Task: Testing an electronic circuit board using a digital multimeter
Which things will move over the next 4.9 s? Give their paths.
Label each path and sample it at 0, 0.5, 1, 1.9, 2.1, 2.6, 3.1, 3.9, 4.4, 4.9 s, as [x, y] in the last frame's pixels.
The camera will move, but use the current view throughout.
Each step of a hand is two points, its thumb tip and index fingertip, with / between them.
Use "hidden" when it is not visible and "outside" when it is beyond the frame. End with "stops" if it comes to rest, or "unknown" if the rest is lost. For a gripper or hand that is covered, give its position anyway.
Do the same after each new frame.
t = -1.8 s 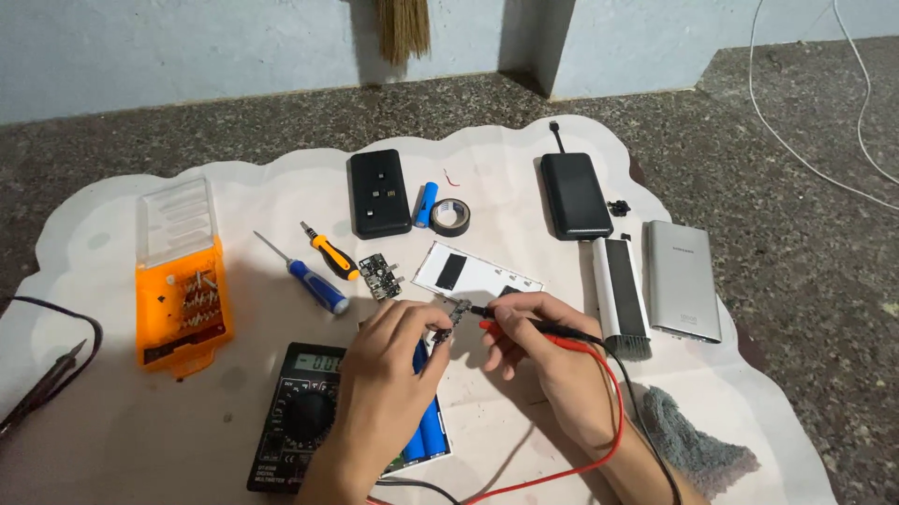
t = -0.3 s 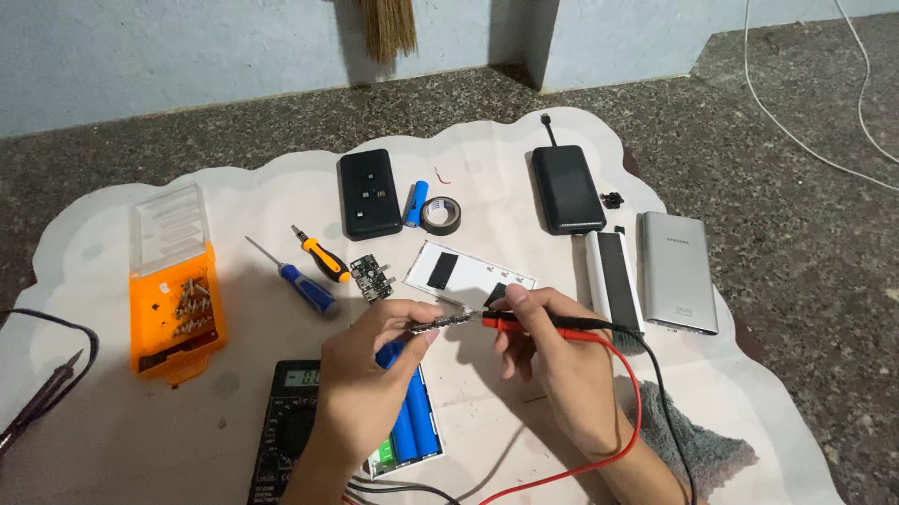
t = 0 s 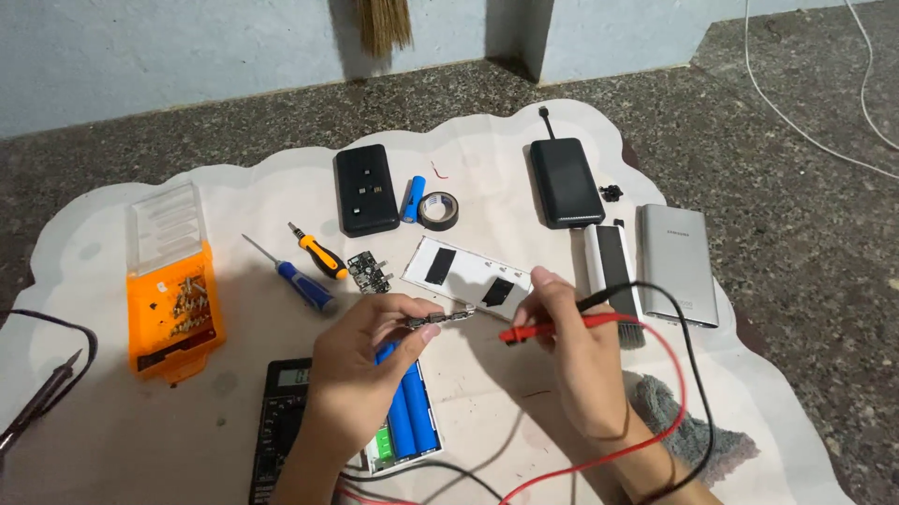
small blue USB circuit board: [442, 318] [445, 322] [446, 320] [454, 323] [462, 322] [456, 326] [454, 325] [449, 323] stops
left hand: [432, 330]/[431, 313] [432, 336]/[425, 326] [454, 338]/[445, 312] [443, 340]/[430, 314] [443, 340]/[432, 314] [446, 344]/[441, 316] [443, 343]/[437, 320] [445, 347]/[434, 310] [440, 347]/[429, 295] [434, 340]/[425, 305]
right hand: [542, 274]/[520, 329] [492, 307]/[474, 298] [478, 318]/[466, 300] [471, 331]/[464, 308] [474, 331]/[472, 311] [476, 331]/[474, 316] [476, 332]/[476, 313] [486, 319]/[466, 298] [496, 311]/[472, 301] [489, 315]/[470, 300]

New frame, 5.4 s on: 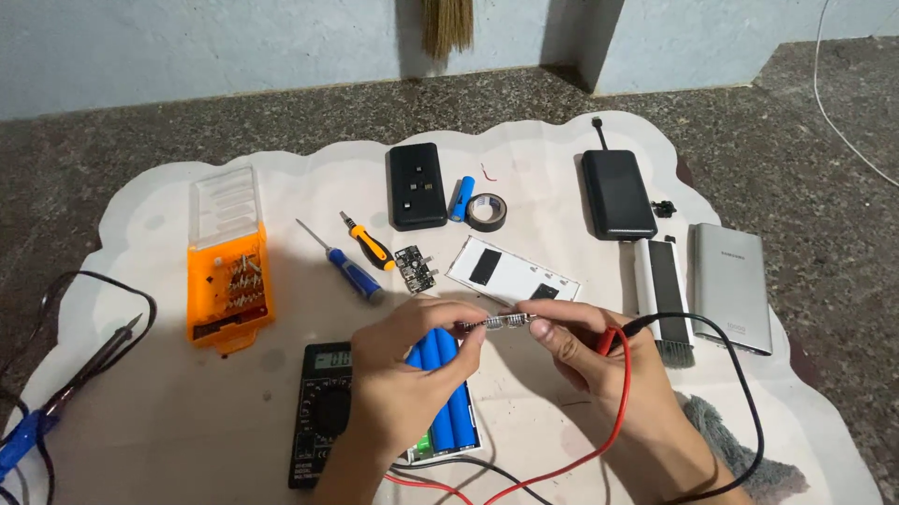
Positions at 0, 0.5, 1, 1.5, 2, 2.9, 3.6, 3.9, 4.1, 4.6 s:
left hand: [482, 328]/[483, 311] [479, 331]/[465, 277] [488, 331]/[486, 318] [489, 341]/[486, 318] [488, 334]/[490, 318] [493, 332]/[484, 322] [476, 326]/[481, 317] [490, 339]/[483, 302] [486, 338]/[478, 288] [485, 335]/[487, 306]

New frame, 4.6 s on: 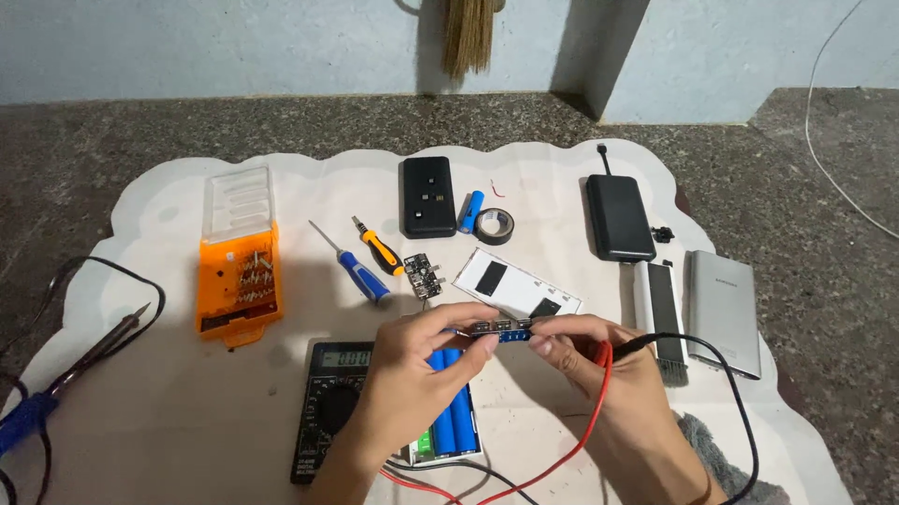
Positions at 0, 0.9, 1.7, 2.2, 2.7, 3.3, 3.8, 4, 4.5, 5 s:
small blue USB circuit board: [500, 331] [504, 329] [503, 329] [507, 328] [516, 340] [516, 336] [507, 340] [509, 337] [505, 338] [502, 345]
left hand: [496, 341]/[498, 313] [494, 340]/[499, 313] [493, 341]/[500, 313] [495, 342]/[495, 309] [498, 342]/[494, 332] [513, 361]/[508, 318] [508, 345]/[511, 327] [495, 333]/[504, 327] [488, 322]/[497, 323] [491, 342]/[495, 316]
right hand: [538, 342]/[535, 329] [544, 342]/[539, 328] [542, 342]/[536, 328] [543, 336]/[545, 305] [542, 353]/[535, 336] [538, 350]/[530, 333] [528, 347]/[525, 330] [537, 342]/[524, 327] [544, 342]/[521, 334] [531, 369]/[523, 358]

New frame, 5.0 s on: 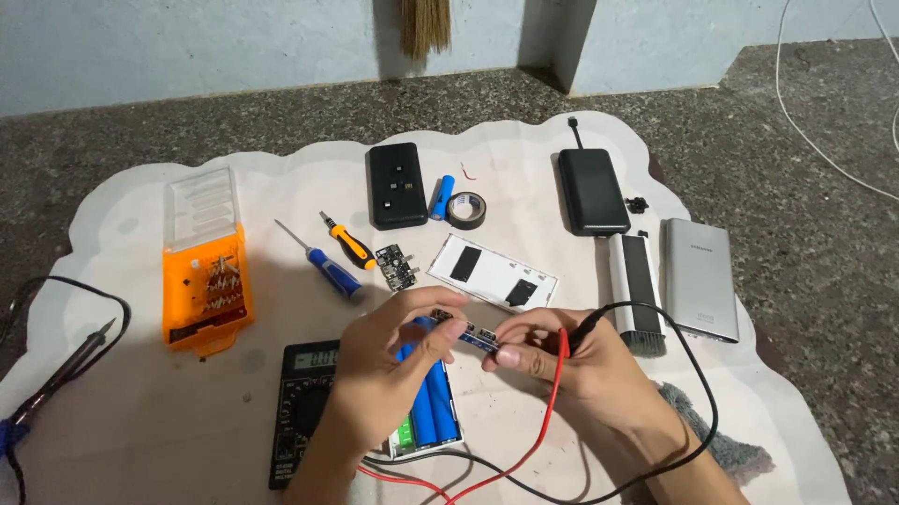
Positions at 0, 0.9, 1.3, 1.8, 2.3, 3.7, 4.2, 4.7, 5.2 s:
small blue USB circuit board: [471, 332] [486, 324] [491, 324] [489, 322] [491, 315] [486, 319] stops
red and black multimeter probes: [566, 339] [586, 323] [583, 324] [587, 326] [591, 325] [587, 327] [588, 331] [590, 333] [598, 330]
left hand: [458, 330]/[460, 303] [471, 336]/[473, 326] [478, 341]/[484, 329] [477, 340]/[477, 335] [468, 329]/[476, 336] [479, 332]/[467, 316] [474, 332]/[465, 315] [480, 334]/[467, 319] [477, 340]/[465, 319]
right hand: [501, 353]/[494, 343] [521, 316]/[493, 313] [520, 320]/[504, 310] [521, 317]/[509, 308] [522, 317]/[514, 301] [518, 322]/[511, 301] [518, 321]/[508, 301] [522, 321]/[513, 302] [521, 324]/[516, 305]

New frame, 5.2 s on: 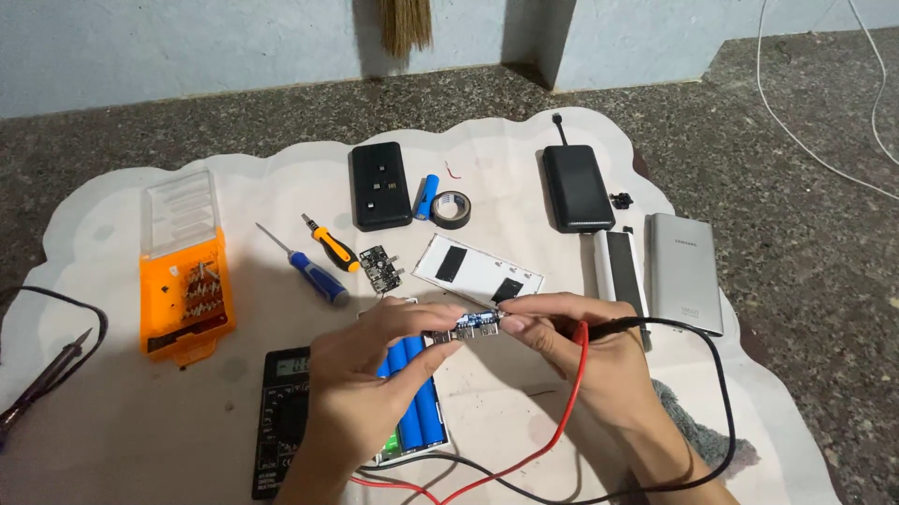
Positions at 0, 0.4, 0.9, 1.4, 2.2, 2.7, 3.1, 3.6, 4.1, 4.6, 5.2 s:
red and black multimeter probes: [584, 331] [583, 329] [579, 326] [582, 322] [570, 336] [557, 343] [553, 346] stops
left hand: [462, 345]/[448, 324] [457, 343]/[443, 321] [462, 343]/[456, 325] [458, 345]/[450, 297] [462, 349]/[450, 310] [455, 343]/[444, 331] [473, 355]/[460, 319] [465, 349]/[459, 328] [465, 350]/[455, 324] [460, 342]/[463, 332] [457, 345]/[456, 329]
right hand: [507, 326]/[502, 307] [509, 319]/[498, 300] [506, 321]/[499, 311] [512, 315]/[504, 302] [499, 336]/[498, 321] [489, 345]/[487, 321] [485, 348]/[484, 330] [483, 352]/[480, 337] [484, 350]/[488, 332] [490, 346]/[483, 317] [487, 352]/[477, 320]

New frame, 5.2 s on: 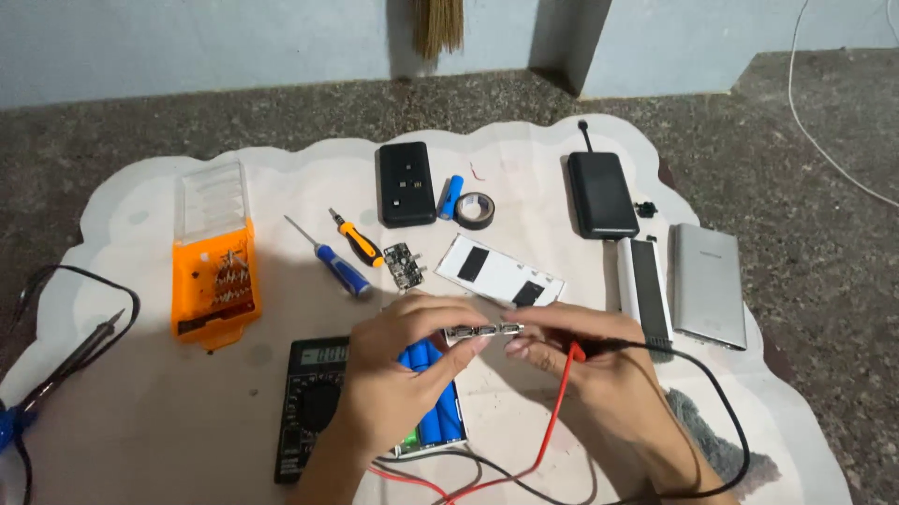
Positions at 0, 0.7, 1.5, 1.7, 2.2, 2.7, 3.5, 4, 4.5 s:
small blue USB circuit board: [485, 331] [495, 336] [492, 342] [490, 338] [500, 331] [507, 335] [506, 329] [498, 338] [496, 345]
red and black multimeter probes: [579, 349] [581, 349] [580, 351] [582, 349] [593, 343] [583, 353] [597, 345] [591, 351] [590, 354]
right hand: [513, 349]/[503, 317] [516, 351]/[506, 334] [513, 351]/[506, 333] [518, 348]/[509, 329] [527, 344]/[517, 322] [514, 348]/[508, 327] [526, 343]/[520, 319] [522, 353]/[515, 328] [521, 353]/[514, 334]

